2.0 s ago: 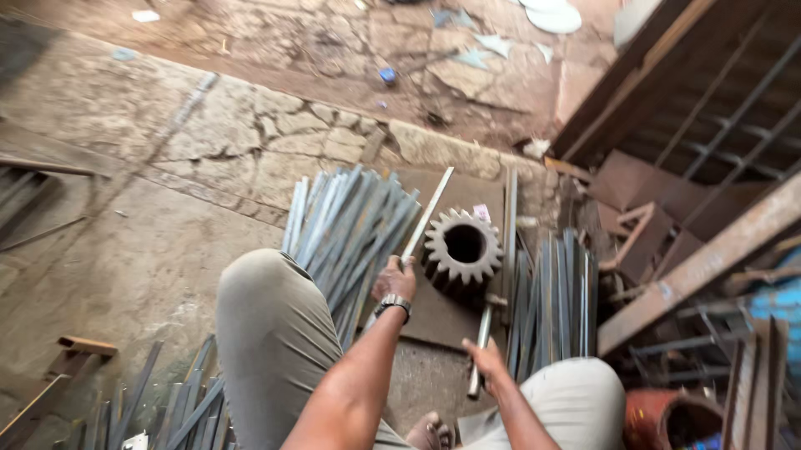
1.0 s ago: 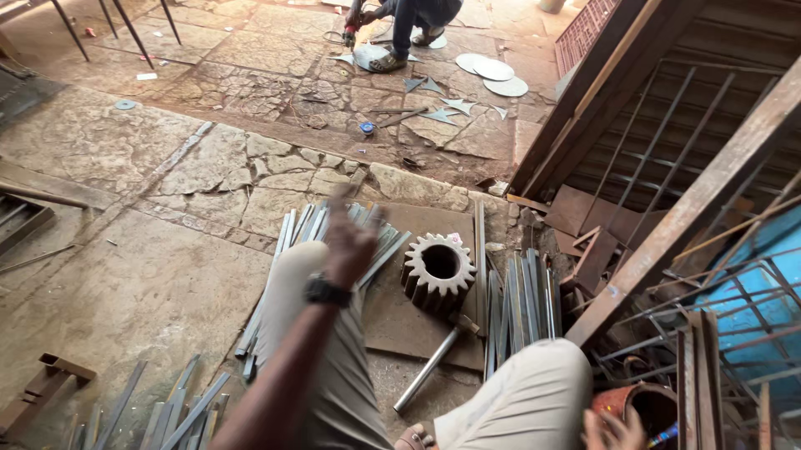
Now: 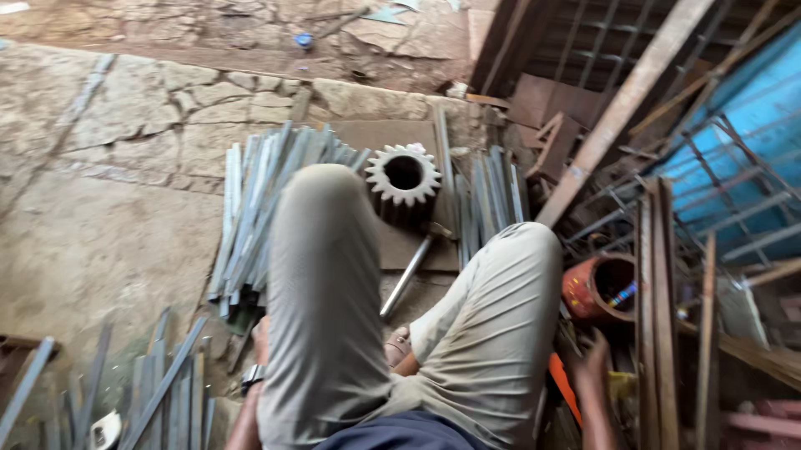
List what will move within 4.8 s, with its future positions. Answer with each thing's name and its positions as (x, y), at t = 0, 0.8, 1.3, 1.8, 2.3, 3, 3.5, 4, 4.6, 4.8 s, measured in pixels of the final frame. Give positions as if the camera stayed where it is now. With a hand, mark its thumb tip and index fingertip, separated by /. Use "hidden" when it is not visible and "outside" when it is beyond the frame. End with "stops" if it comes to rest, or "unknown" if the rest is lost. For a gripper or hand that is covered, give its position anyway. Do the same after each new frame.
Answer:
hammer with metal handle: (411, 269) (411, 269) (411, 269) (411, 269) (411, 269) (408, 264) (438, 235) (424, 199) (434, 170) (436, 189)
flat steel strip: hidden (527, 246) (533, 218) (482, 170) (412, 153) (419, 117) (414, 157) (407, 159) (402, 204) (399, 209)
left hand: (297, 318)/(283, 316) (219, 123)/(195, 132) (442, 56)/(422, 31) (433, 190)/(413, 186) (413, 172)/(422, 184) (391, 116)/(436, 139) (395, 205)/(395, 222) (394, 213)/(392, 232) (394, 257)/(394, 276) (391, 264)/(390, 281)
right hand: (571, 303)/(600, 288) (529, 304)/(559, 309) (549, 301)/(557, 307) (492, 228)/(485, 228) (416, 166)/(406, 176) (391, 276)/(395, 284) (430, 244)/(427, 258) (426, 212)/(433, 224) (433, 192)/(440, 207) (435, 206)/(443, 221)

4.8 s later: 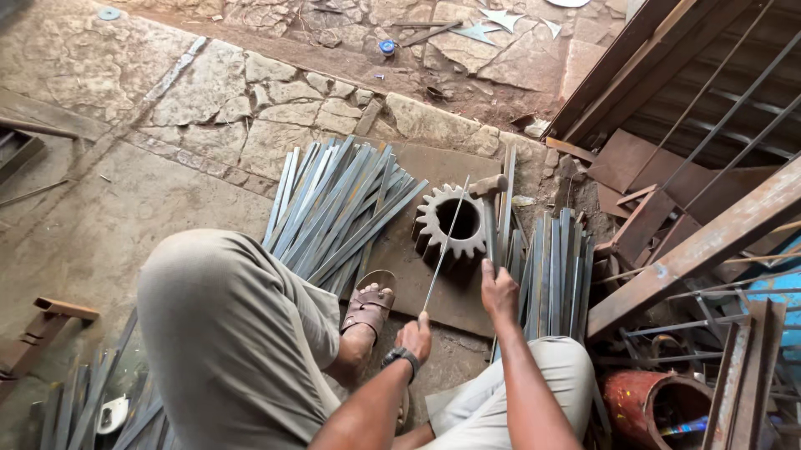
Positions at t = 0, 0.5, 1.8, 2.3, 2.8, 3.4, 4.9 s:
hammer with metal handle: (492, 238) (484, 265) (483, 255) (475, 224) (501, 252) (497, 256) (493, 255)
flat steel strip: (446, 246) (463, 186) (452, 192) (458, 178) (467, 173) (469, 162) (473, 160)
left hand: (422, 309)/(418, 323) (459, 181)/(471, 188) (450, 226)/(455, 236) (437, 238)/(442, 263) (465, 185)/(469, 201) (469, 165)/(474, 173) (474, 162)/(477, 173)
right hand: (487, 258)/(491, 275) (473, 290)/(483, 302) (476, 277)/(473, 302) (472, 263)/(475, 277) (490, 279)/(489, 303) (487, 280)/(487, 303) (485, 277)/(482, 303)

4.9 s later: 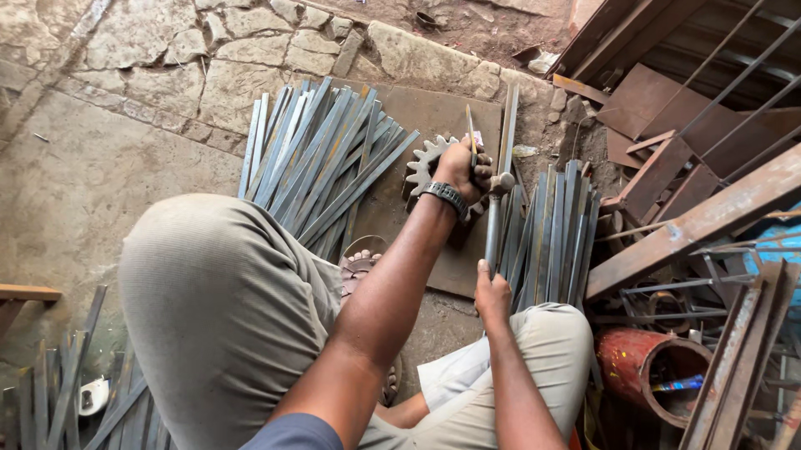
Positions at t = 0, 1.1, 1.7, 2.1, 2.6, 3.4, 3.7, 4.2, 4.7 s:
hammer with metal handle: (492, 238) (496, 233) (507, 196) (499, 234) (496, 236) (510, 212) (483, 230) (484, 210) (503, 232)
flat steel strip: (472, 135) (471, 151) (453, 194) (456, 196) (466, 154) (455, 188) (454, 209) (444, 241) (462, 191)
left hand: (472, 137)/(477, 150) (471, 149)/(478, 158) (427, 258)/(424, 278) (433, 253)/(427, 270) (466, 160)/(468, 166) (431, 253)/(437, 279) (431, 276)/(437, 301) (421, 312)/(429, 341) (454, 239)/(453, 242)
right hand: (483, 261)/(480, 287) (486, 259)/(479, 283) (497, 241)/(497, 259) (492, 262)/(493, 279) (485, 262)/(493, 279) (503, 251)/(498, 271) (487, 249)/(489, 270) (485, 236)/(486, 252) (493, 259)/(496, 277)

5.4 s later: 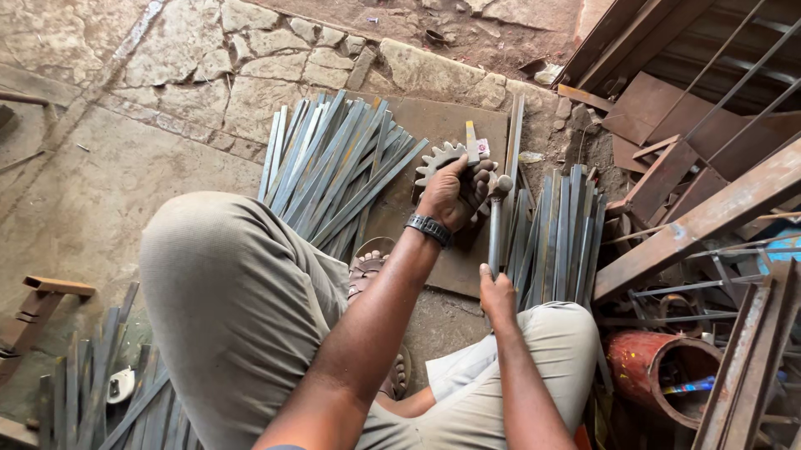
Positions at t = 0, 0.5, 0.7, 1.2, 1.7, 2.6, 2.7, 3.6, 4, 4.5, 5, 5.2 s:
hammer with metal handle: (496, 240) (495, 239) (495, 239) (507, 212) (500, 238) (501, 235) (502, 234) (503, 236) (528, 218) (502, 213) (506, 247) (505, 248)
flat steel strip: (472, 146) (469, 145) (460, 168) (460, 200) (462, 189) (474, 143) (472, 144) (465, 163) (456, 178) (450, 195) (452, 196) (448, 214)
left hand: (463, 153)/(484, 162) (468, 159)/(471, 163) (459, 180)/(463, 197) (430, 267)/(436, 295) (445, 243)/(453, 259) (461, 142)/(485, 156) (457, 145)/(494, 156) (465, 178)/(467, 188) (428, 246)/(423, 269) (426, 251)/(418, 273) (427, 260)/(432, 286) (425, 275)/(432, 302)
right hand: (484, 266)/(487, 285) (483, 265)/(484, 284) (485, 266)/(487, 286) (497, 248)/(496, 263) (495, 260)/(497, 277) (488, 257)/(486, 281) (488, 257)/(486, 281) (490, 259)/(487, 280) (513, 252)/(508, 270) (493, 237)/(495, 254) (491, 275)/(505, 284) (489, 277)/(502, 288)

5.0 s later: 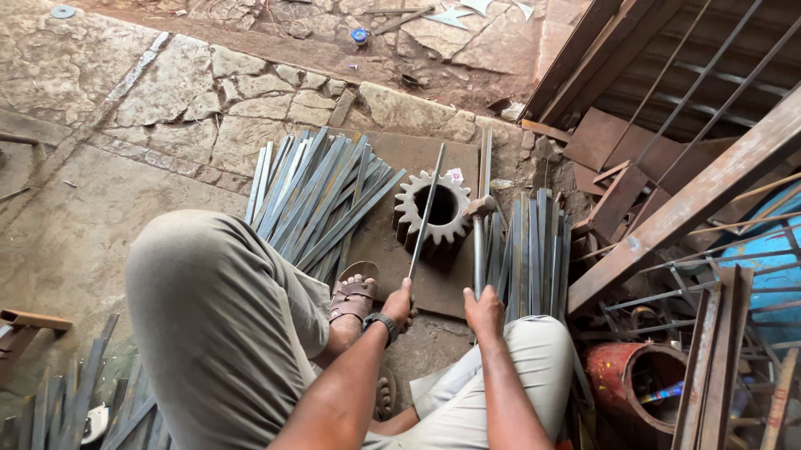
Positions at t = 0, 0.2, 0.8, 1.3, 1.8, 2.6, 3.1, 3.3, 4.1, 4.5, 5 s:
hammer with metal handle: (479, 260) (478, 261) (511, 200) (481, 227) (481, 256) (477, 265) (507, 247) (525, 229) (490, 232) (464, 299) (439, 323)
flat steel strip: (427, 215) (424, 232) (428, 257) (439, 245) (532, 37) (471, 176) (454, 253) (447, 261) (443, 254) (420, 191) (398, 198)
left hand: (406, 276)/(412, 302) (404, 291)/(412, 318) (403, 329)/(396, 345) (420, 314)/(414, 323) (465, 235)/(454, 205) (425, 266)/(419, 284) (419, 301)/(411, 327) (414, 313)/(408, 341) (410, 314)/(406, 341) (397, 248)/(384, 256) (385, 215)/(352, 202)
right hand: (467, 287)/(480, 296) (465, 289)/(478, 299) (497, 241)/(521, 220) (476, 254)/(489, 236) (472, 283)/(489, 259) (468, 290)/(484, 278) (495, 281)/(514, 275) (509, 273)/(533, 255) (485, 257)/(498, 234) (449, 315)/(459, 308) (440, 304)/(473, 286)

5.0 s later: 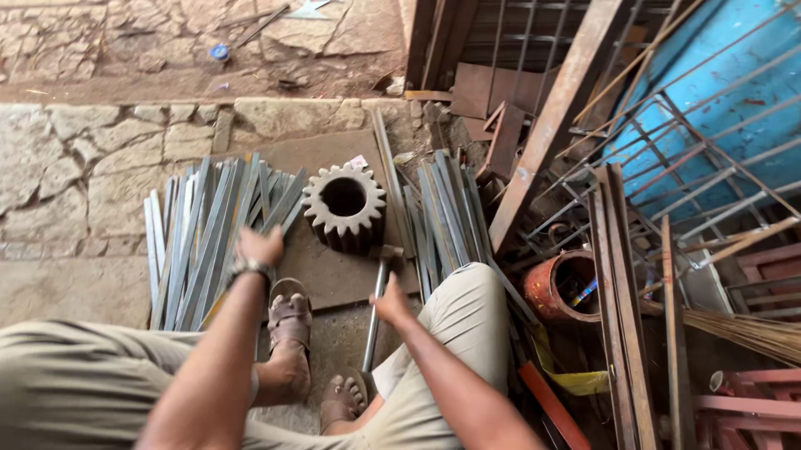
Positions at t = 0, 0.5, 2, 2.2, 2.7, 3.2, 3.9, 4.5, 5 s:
hammer with metal handle: (376, 310) (367, 319) (367, 319) (367, 319) (367, 319) (367, 319) (367, 319) (357, 301) (366, 251)
flat steel strip: (280, 210) (247, 239) (247, 239) (247, 239) hidden hidden hidden hidden hidden
flat steel strip: hidden (508, 292) (498, 283) (490, 254) (497, 187) (347, 210) (302, 168) (293, 154) (292, 157)
left hand: (278, 230)/(241, 229) outside (143, 87)/(133, 82) (162, 83)/(157, 76) (222, 104)/(213, 82) (303, 223)/(287, 237) (290, 179)/(317, 193) (290, 165)/(307, 174) (294, 166)/(306, 174)
right hand: (369, 293)/(394, 264) (505, 322)/(509, 321) (511, 308)/(523, 300) (524, 286)/(528, 284) (569, 254)/(574, 255) (381, 275)/(370, 297) (348, 249)/(345, 270) (346, 317)/(348, 321) (358, 283)/(361, 288)

